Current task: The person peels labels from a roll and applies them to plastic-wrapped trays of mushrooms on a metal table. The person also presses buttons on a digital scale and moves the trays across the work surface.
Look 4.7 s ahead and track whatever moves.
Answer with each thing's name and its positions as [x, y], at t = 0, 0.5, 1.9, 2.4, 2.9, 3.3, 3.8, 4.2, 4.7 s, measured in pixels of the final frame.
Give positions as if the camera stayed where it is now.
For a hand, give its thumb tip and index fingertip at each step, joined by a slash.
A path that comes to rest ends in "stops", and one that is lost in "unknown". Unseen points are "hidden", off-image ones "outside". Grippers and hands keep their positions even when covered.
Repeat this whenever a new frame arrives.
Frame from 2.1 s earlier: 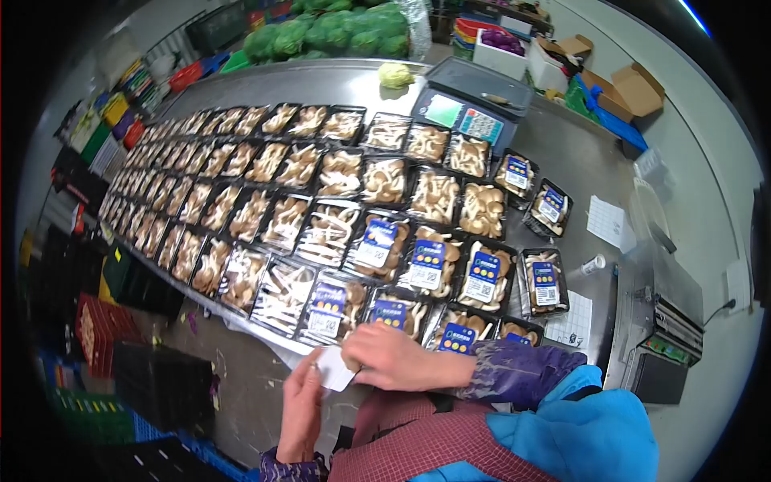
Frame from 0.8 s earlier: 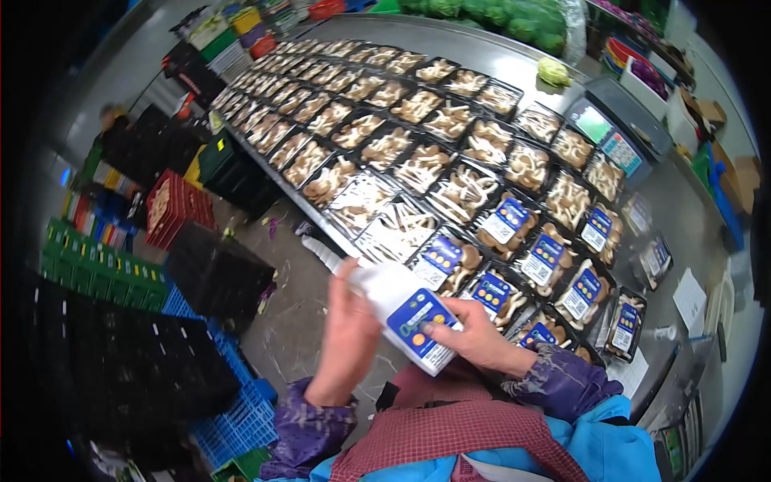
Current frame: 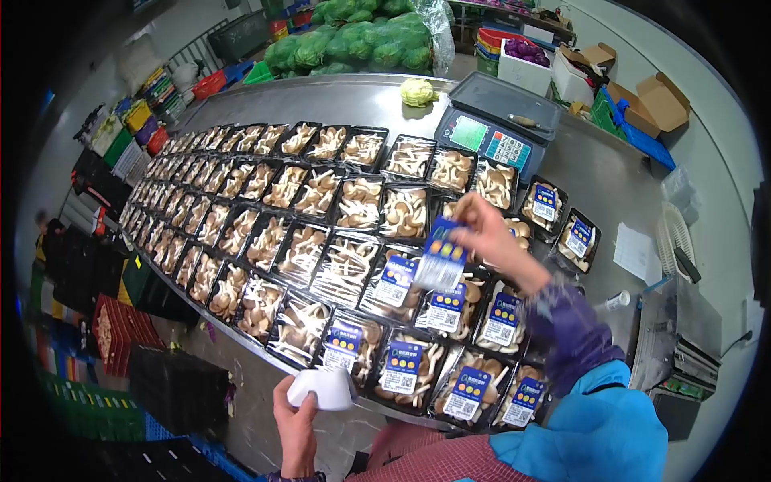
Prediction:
roll of labels with white backing: [320, 388] [291, 397] [214, 369] [208, 367] [226, 380] [212, 386] [190, 372] [196, 371] [203, 393]
blue and white label: [442, 254] [450, 219] [455, 232] stops
blue and white label: hidden hidden hidden [201, 373] [219, 335] [233, 311] [220, 311] [220, 311] [256, 308]
blue and white label: hidden hidden hidden hidden hidden hidden hidden [169, 368] [179, 387]
left hand: [313, 395]/[296, 376] [290, 405]/[274, 381] [214, 371]/[209, 354] [203, 367]/[205, 350] [219, 376]/[234, 370] [213, 388]/[204, 380] [180, 369]/[175, 349] [193, 370]/[192, 357] [201, 390]/[199, 380]
right hand: [450, 236]/[456, 216] [440, 233]/[432, 210] [299, 323]/[294, 298] [216, 373]/[221, 368] [234, 384]/[226, 375] [251, 297]/[253, 287] [218, 398]/[208, 377] [224, 354]/[226, 344] [263, 299]/[268, 286]

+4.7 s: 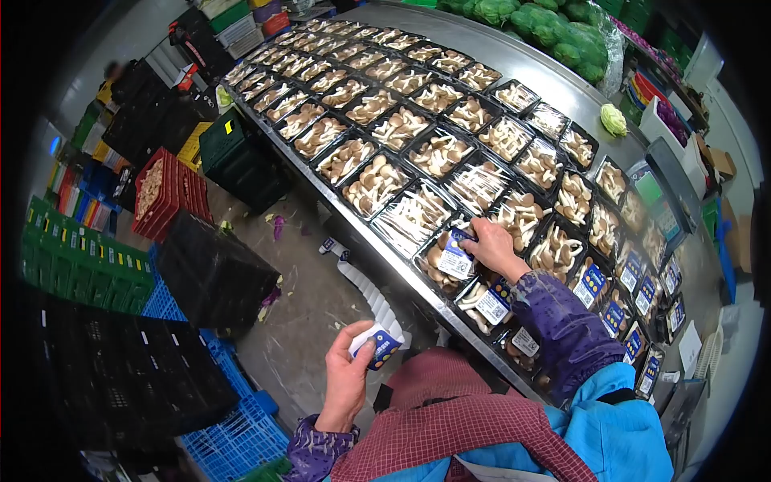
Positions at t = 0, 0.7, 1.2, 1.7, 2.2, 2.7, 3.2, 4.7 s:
roll of labels with white backing: [373, 345] [384, 346] [433, 335] [424, 313] [479, 318] [478, 300] [454, 271] [517, 281]
blue and white label: [383, 347] [392, 349] [494, 297] [557, 256] stops
blue and white label: hidden hidden hidden hidden hidden [486, 311] [558, 248] [578, 199]
left hand: [373, 341]/[371, 324] [382, 340]/[380, 322] [429, 322]/[447, 317] [428, 323]/[413, 294] [489, 316]/[478, 264] [483, 295]/[487, 269] [456, 265]/[447, 242] [514, 252]/[519, 258]
right hand: [464, 245]/[477, 235] [465, 247]/[479, 222] [444, 341]/[448, 329] [565, 247]/[573, 232] [487, 353]/[475, 311] [484, 318]/[495, 292] [579, 240]/[585, 226] [525, 277]/[527, 263]

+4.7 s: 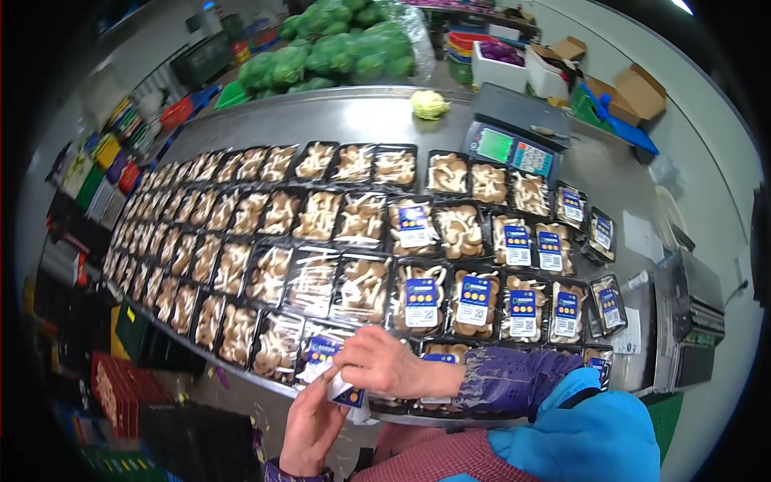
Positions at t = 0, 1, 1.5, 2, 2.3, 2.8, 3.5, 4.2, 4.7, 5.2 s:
roll of labels with white backing: [346, 392] [329, 372] [310, 381] [318, 364] [308, 351] [312, 355] [289, 377] [318, 345] [321, 338] [249, 346]
blue and white label: [349, 394] [461, 228] stops
blue and white label: hidden hidden [335, 385] [386, 288] [448, 165] [445, 172] stops
blue and white label: hidden hidden hidden hidden hidden hidden [321, 388] [485, 175] [487, 181] [489, 181]
left hand: [320, 377]/[344, 364] [332, 378]/[305, 345] [303, 381]/[308, 357] [303, 350]/[295, 335] [313, 353]/[292, 335] [322, 363]/[302, 340] [284, 384]/[275, 357] [313, 345]/[298, 322] [322, 351]/[307, 324] [224, 359]/[208, 331]
right hand: [356, 380]/[344, 373] [377, 352]/[351, 306] [324, 389]/[324, 356] [397, 259]/[401, 251] [450, 152]/[451, 140] [405, 192]/[406, 176] [316, 401]/[309, 379] [493, 162]/[496, 147] [495, 168]/[491, 159] [313, 376]/[305, 369]

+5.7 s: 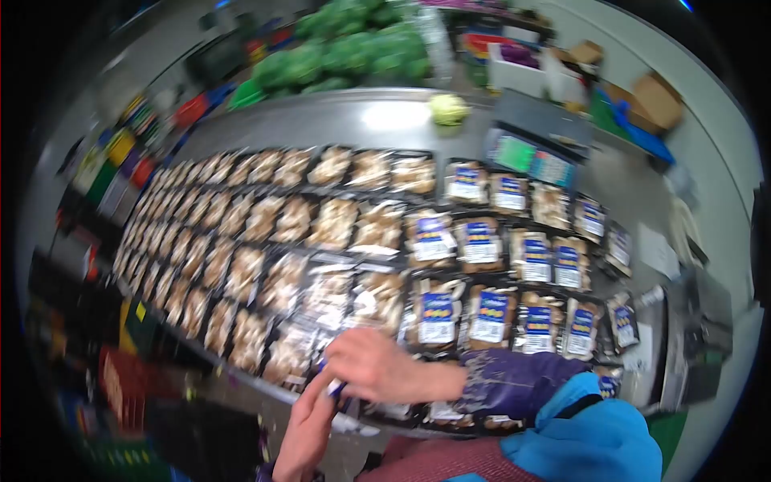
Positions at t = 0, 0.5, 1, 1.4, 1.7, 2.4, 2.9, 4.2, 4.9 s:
roll of labels with white backing: [334, 384] [329, 357] [319, 376] [234, 435] [226, 459] [240, 445] [235, 425] [228, 434] [197, 435]
blue and white label: [487, 266] [555, 198] [545, 191] [540, 213] stops
blue and white label: hidden hidden hidden [272, 447] [240, 462] [246, 445] [251, 428] [281, 358] [281, 358]
left hand: [331, 393]/[339, 366] [329, 360]/[314, 340] [319, 380]/[307, 357] [211, 431]/[204, 408] [223, 464]/[219, 447] [223, 437]/[244, 429] [236, 428]/[234, 417] [221, 430]/[232, 419] [196, 435]/[186, 420]
right hand: [348, 392]/[336, 369] [560, 185]/[561, 169] [536, 189]/[530, 171] [277, 451]/[268, 436] [239, 466]/[232, 447] [248, 445]/[238, 436] [247, 430]/[244, 420] [237, 434]/[226, 429] [213, 381]/[212, 360]

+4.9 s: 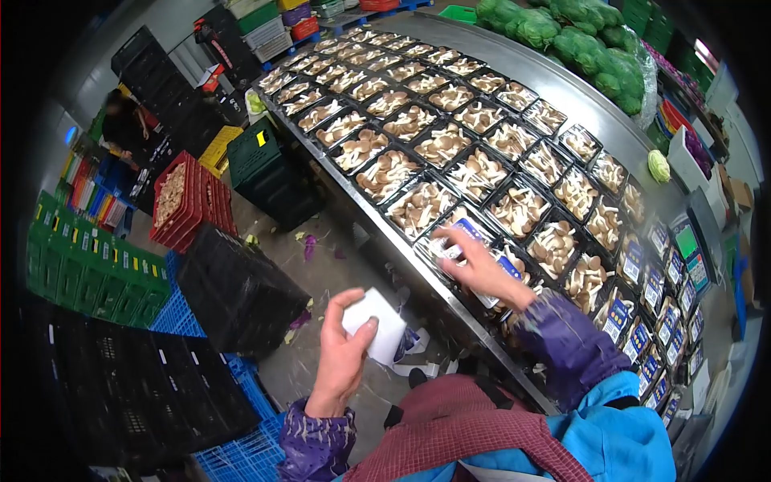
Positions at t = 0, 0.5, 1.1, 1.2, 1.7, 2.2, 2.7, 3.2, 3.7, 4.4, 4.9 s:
roll of labels with white backing: [373, 323] [436, 311] [400, 301] [405, 315] [393, 292] [465, 323] [437, 315] [425, 319] [475, 316] [439, 277] [428, 309]
blue and white label: hidden [439, 311] [518, 204] stops
blue and white label: hidden hidden [418, 286] [431, 308] [428, 327] [514, 272] [553, 242] stops
blue and white label: hidden hidden hidden hidden hidden hidden hidden [443, 365] [474, 330] [589, 275] [588, 276]
blue and white label: hidden hidden hidden hidden hidden hidden hidden hidden hidden [461, 266] [472, 307]
left hand: [376, 323]/[362, 294] [429, 303]/[443, 292] [403, 300]/[387, 276] [406, 316]/[391, 279] [368, 276]/[361, 250] [466, 320]/[477, 311] [441, 312]/[425, 282] [424, 281]/[413, 248] [472, 307]/[485, 294] [440, 273]/[431, 252] [437, 334]/[429, 301]
right hand: [437, 265]/[437, 239] [447, 316]/[448, 292] [529, 196]/[537, 182] [525, 204]/[529, 190] [433, 340]/[423, 318] [474, 334]/[482, 325] [564, 237]/[571, 225] [455, 371]/[444, 342] [485, 324]/[495, 311] [597, 267]/[604, 254] [487, 315]/[481, 282]

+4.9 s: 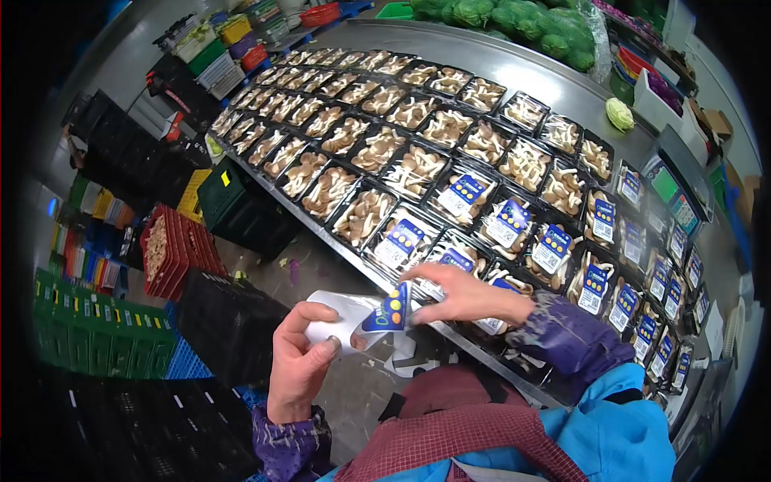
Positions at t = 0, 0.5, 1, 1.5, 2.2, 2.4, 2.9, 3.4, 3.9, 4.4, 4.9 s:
roll of labels with white backing: [341, 321] [361, 319] [422, 292] [381, 278] [357, 254] [390, 254] [454, 239] [375, 255] [390, 240] [320, 269] [218, 290]
blue and white label: [388, 312] [379, 332] [507, 237] [566, 183] [565, 186] [565, 186] [565, 186] [565, 186] [565, 186] hidden hidden
blue and white label: hidden hidden hidden hidden [405, 293] [408, 274] [551, 183] [604, 145] hidden hidden hidden
left hand: [334, 345]/[329, 314] [358, 314]/[352, 288] [414, 284]/[427, 274] [375, 269]/[358, 246] [318, 226]/[318, 207] [386, 263]/[362, 227] [448, 251]/[454, 229] [369, 247]/[357, 230] [401, 239]/[383, 227] [314, 269]/[303, 242] [213, 288]/[227, 275]
right hand: [413, 316]/[408, 283] [386, 342]/[384, 324] [439, 294]/[441, 287] [570, 176]/[574, 161] [405, 296]/[389, 279] [407, 272]/[406, 242] [459, 246]/[467, 222] [609, 134]/[610, 123] [599, 143]/[595, 127] [346, 278]/[352, 276] [222, 289]/[214, 280]

